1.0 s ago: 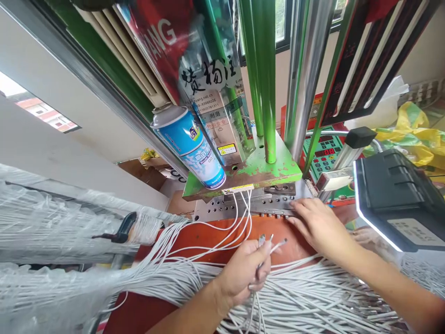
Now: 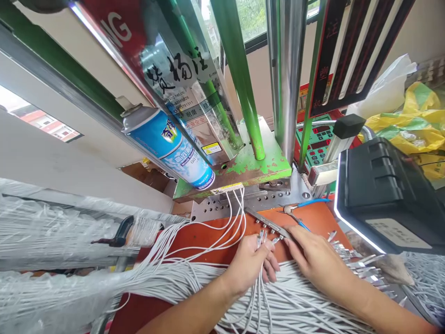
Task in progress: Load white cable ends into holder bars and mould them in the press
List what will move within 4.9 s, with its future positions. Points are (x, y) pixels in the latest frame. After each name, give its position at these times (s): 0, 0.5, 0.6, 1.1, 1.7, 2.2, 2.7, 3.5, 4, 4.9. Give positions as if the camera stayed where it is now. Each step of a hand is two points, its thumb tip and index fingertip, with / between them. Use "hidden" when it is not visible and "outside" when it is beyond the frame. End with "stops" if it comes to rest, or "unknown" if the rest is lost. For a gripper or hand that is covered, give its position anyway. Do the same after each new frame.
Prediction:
metal holder bar: (270, 225) (268, 225) (269, 226) (267, 227) (269, 226) (268, 228) (268, 228) (268, 230) (264, 234) (258, 236)
bunch of four white cables: (236, 213) (236, 213) (236, 213) (236, 213) (236, 213) (236, 213) (236, 213) (236, 213) (236, 213) (227, 219)
left hand: (278, 237)/(275, 248) (283, 238)/(279, 252) (281, 240)/(277, 252) (279, 238)/(271, 257) (257, 238)/(256, 244) (264, 236)/(262, 249) (235, 246)/(237, 251) (255, 228)/(252, 244) (238, 219)/(232, 232) (239, 187)/(244, 191)
right hand: (287, 239)/(283, 240) (287, 243)/(286, 247) (287, 241)/(286, 243) (285, 242)/(281, 240) (286, 239)/(282, 235) (285, 243)/(282, 242) (287, 240)/(282, 237) (286, 243)/(281, 238) (283, 244)/(278, 240) (278, 243)/(274, 236)

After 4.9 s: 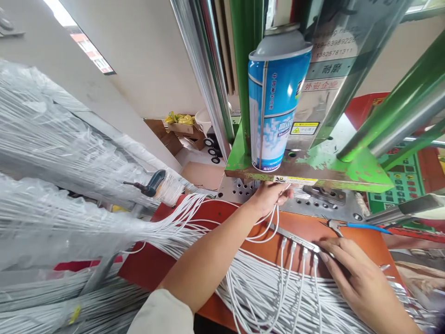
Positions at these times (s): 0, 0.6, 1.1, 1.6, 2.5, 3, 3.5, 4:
metal holder bar: (299, 240) (308, 246) stops
bunch of four white cables: (271, 212) (276, 209) (284, 196) (288, 203) (355, 312) (356, 319) outside outside
left hand: (295, 182)/(295, 188) (295, 180)/(298, 187) (298, 181)/(298, 187) (307, 180)/(301, 185) (362, 321)/(341, 324) (322, 300)/(310, 313) outside/(342, 324) outside/(334, 324)
right hand: (323, 257)/(317, 247) (336, 232)/(326, 216) unknown

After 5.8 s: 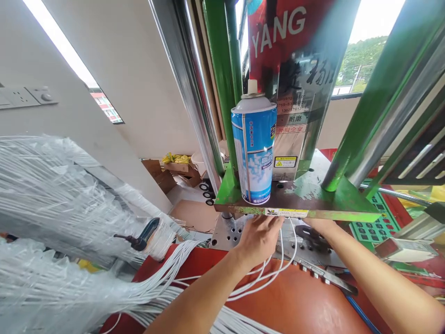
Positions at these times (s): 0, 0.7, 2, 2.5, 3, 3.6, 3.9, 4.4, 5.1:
right hand: (288, 195)/(289, 188) (289, 224)/(285, 221) unknown

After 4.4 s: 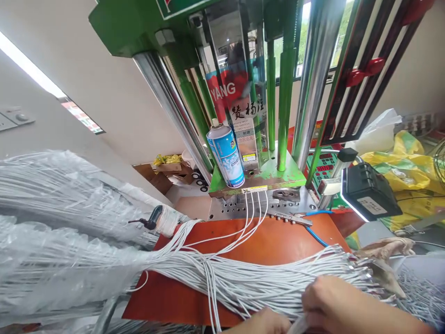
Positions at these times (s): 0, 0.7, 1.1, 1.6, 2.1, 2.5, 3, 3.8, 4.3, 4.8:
metal holder bar: (289, 217) (287, 216) (285, 228) (284, 230) (284, 229) (284, 229) (285, 228) (281, 230) stops
bunch of four white cables: (296, 325) (269, 249) (275, 249) (277, 252) (277, 253) (270, 250) (273, 250) (269, 259) stops
left hand: outside (281, 229)/(279, 238) (288, 234)/(285, 245) (293, 234)/(288, 248) (289, 231)/(285, 245) (275, 230)/(272, 239) (284, 232)/(280, 242) (269, 228)/(264, 238) (273, 228)/(266, 239) (258, 232)/(254, 245)
right hand: (312, 320)/outside (303, 218)/(299, 218) (296, 239)/(292, 240) (296, 241)/(294, 247) (296, 239)/(294, 243) (296, 239)/(295, 244) (295, 240)/(297, 248) (294, 243)/(291, 240) (294, 247)/(289, 244) (296, 243)/(290, 240)

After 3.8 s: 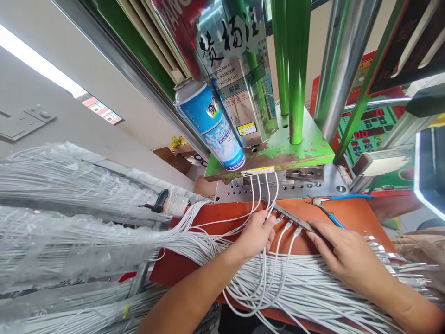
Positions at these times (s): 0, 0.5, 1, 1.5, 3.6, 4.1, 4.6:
left hand: (278, 217)/(273, 227) (282, 217)/(275, 228) (264, 221)/(260, 235) (269, 220)/(267, 234) (265, 173)/(274, 173) (262, 173)/(274, 173) (258, 166)/(270, 171)
right hand: (310, 236)/(306, 230) (309, 242)/(304, 236) (312, 237)/(306, 230) (311, 241)/(303, 233) (292, 170)/(292, 171) unknown

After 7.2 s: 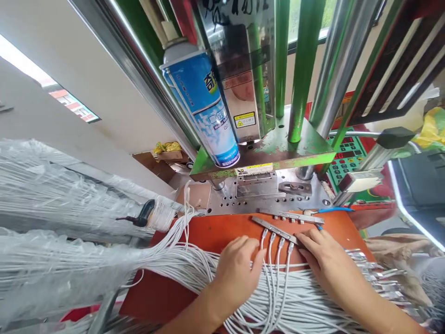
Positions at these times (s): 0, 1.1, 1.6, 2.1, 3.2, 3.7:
bunch of four white cables: (274, 261) (271, 197) (259, 196) (263, 203) stops
left hand: (253, 240)/(251, 239) (278, 218)/(271, 221) (267, 191)/(264, 196) (257, 191)/(260, 176) unknown
right hand: (302, 246)/(295, 244) (282, 169)/(282, 172) unknown

